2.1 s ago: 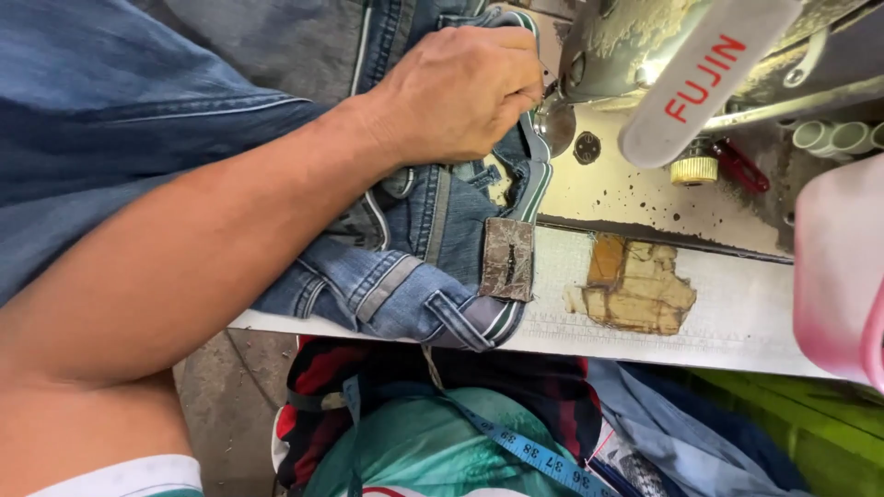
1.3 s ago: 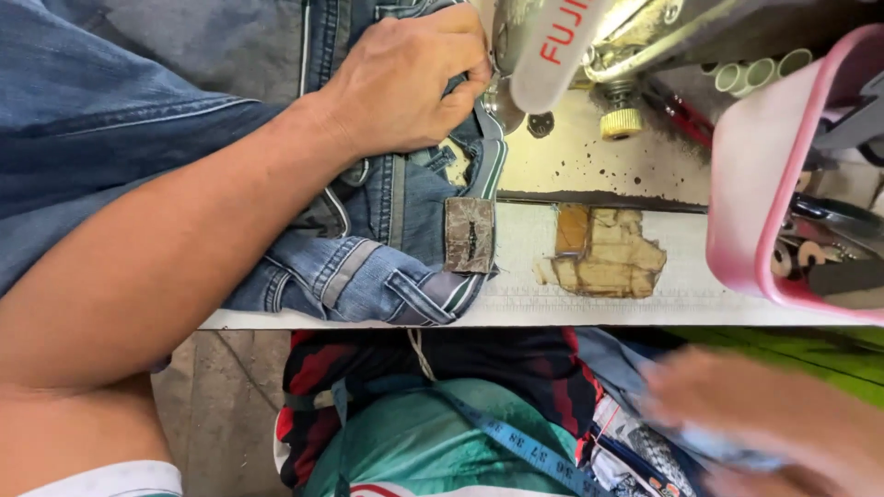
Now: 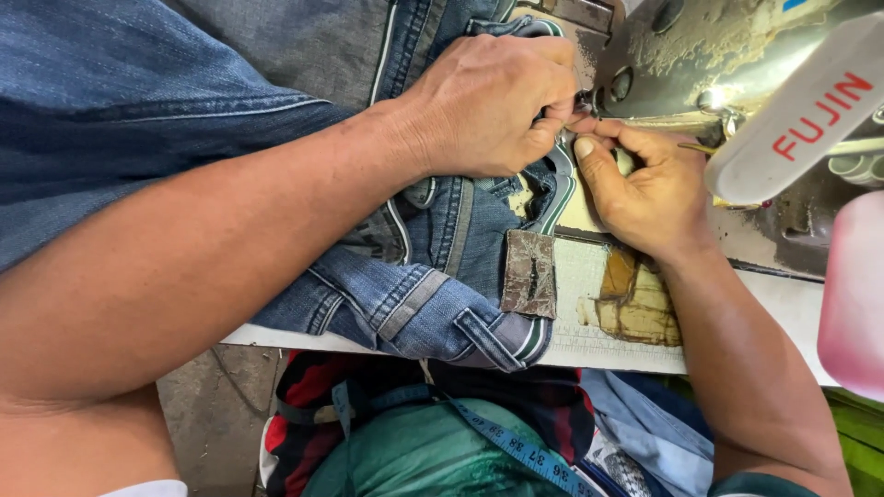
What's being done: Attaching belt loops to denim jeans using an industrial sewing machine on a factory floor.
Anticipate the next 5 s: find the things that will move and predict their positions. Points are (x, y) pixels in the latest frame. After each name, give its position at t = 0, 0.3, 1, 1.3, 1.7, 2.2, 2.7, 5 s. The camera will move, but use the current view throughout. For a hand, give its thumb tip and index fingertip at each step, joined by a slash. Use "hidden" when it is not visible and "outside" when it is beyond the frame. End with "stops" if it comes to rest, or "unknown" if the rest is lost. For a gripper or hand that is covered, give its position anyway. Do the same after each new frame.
left hand: (547, 113)/(537, 131) (543, 114)/(533, 131) (545, 109)/(534, 128) (550, 110)/(538, 124) (555, 108)/(543, 123) (558, 103)/(544, 120) (560, 105)/(543, 124) (554, 94)/(570, 109)
right hand: (582, 143)/(581, 120) (584, 143)/(580, 121) (583, 142)/(581, 120) (583, 142)/(582, 121) (585, 140)/(586, 127) (583, 138)/(584, 133) (578, 131)/(584, 125) (651, 110)/(599, 121)

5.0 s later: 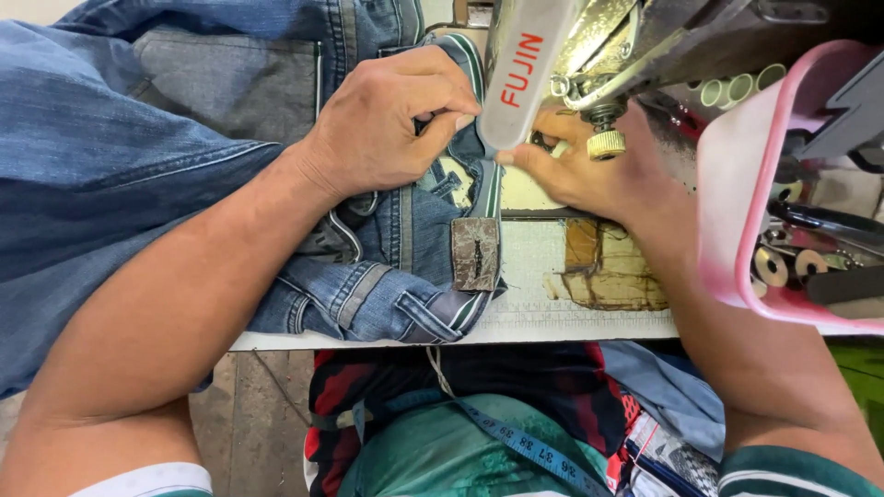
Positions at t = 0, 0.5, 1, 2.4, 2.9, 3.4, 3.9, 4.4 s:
left hand: (459, 104)/(477, 114) (460, 108)/(477, 117) (462, 118)/(475, 127) (457, 121)/(476, 131) (466, 116)/(476, 123) (465, 124)/(473, 133) (463, 129)/(464, 136) (457, 142)/(454, 136)
right hand: (578, 95)/(523, 117) (604, 104)/(588, 123) (649, 107)/(613, 150) (651, 102)/(595, 110) (602, 119)/(581, 115) (583, 94)/(549, 96) (568, 43)/(591, 83) (535, 158)/(541, 161)

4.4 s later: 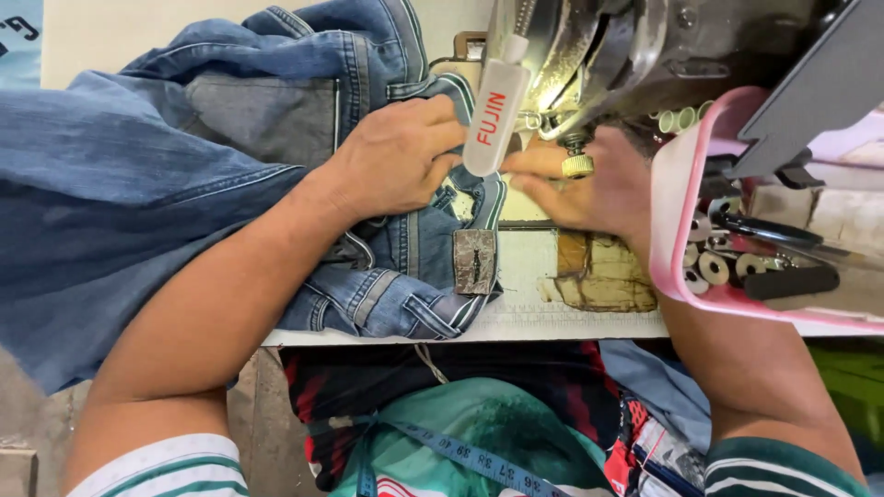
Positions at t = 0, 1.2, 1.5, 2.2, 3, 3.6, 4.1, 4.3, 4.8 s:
red-handled thread snips: hidden hidden hidden hidden (637, 242) (597, 331) (601, 308) (594, 295) (570, 350)
left hand: (461, 155)/(458, 150) (506, 214)/(486, 221) (507, 213)/(488, 220) (548, 343)/(516, 347) (481, 317)/(461, 333) (554, 326)/(539, 331) (518, 300)/(512, 307) (505, 283)/(513, 307) (522, 283)/(525, 305)
right hand: (530, 168)/(535, 170) (540, 234)/(540, 254) (597, 265)/(610, 288) (762, 244)/(757, 245) (651, 244)/(654, 241) (572, 350)/(588, 320) (594, 321)/(597, 305) (590, 312)/(595, 294) (573, 313)/(538, 342)

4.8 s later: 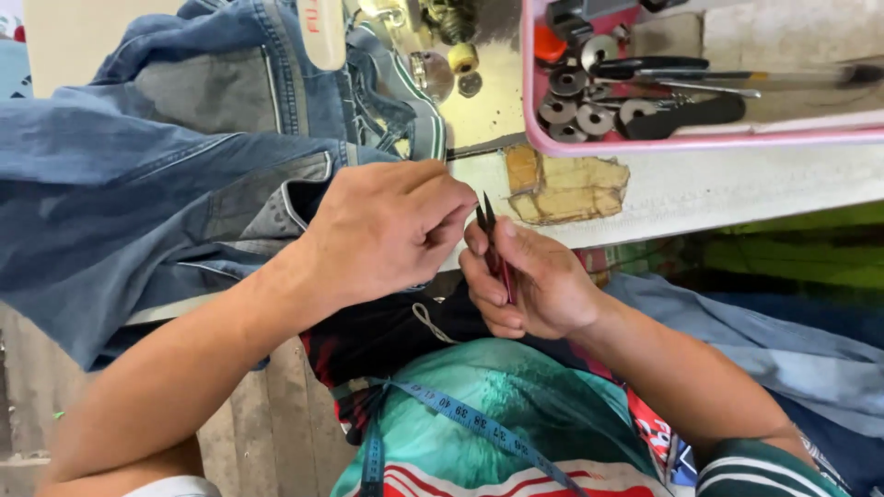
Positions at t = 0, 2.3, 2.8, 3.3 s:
red-handled thread snips: (497, 253) (563, 62) stops
left hand: (445, 198)/(451, 218) (432, 109)/(419, 132) (401, 80)/(411, 95) (404, 82)/(414, 94)

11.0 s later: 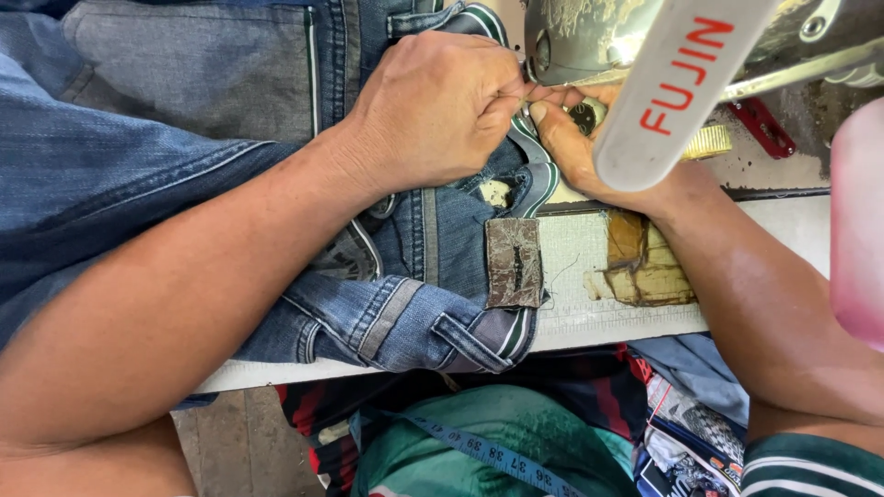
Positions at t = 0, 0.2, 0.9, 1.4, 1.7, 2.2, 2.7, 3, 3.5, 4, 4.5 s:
right hand: (568, 85)/(581, 86) (544, 102)/(541, 112) (549, 112)/(551, 112) (542, 110)/(547, 114) (530, 121)/(542, 129) (531, 113)/(531, 105) (535, 109)/(529, 98) (535, 110)/(528, 114) (533, 120)/(526, 119) (532, 109)/(529, 110) (533, 109)/(535, 123)

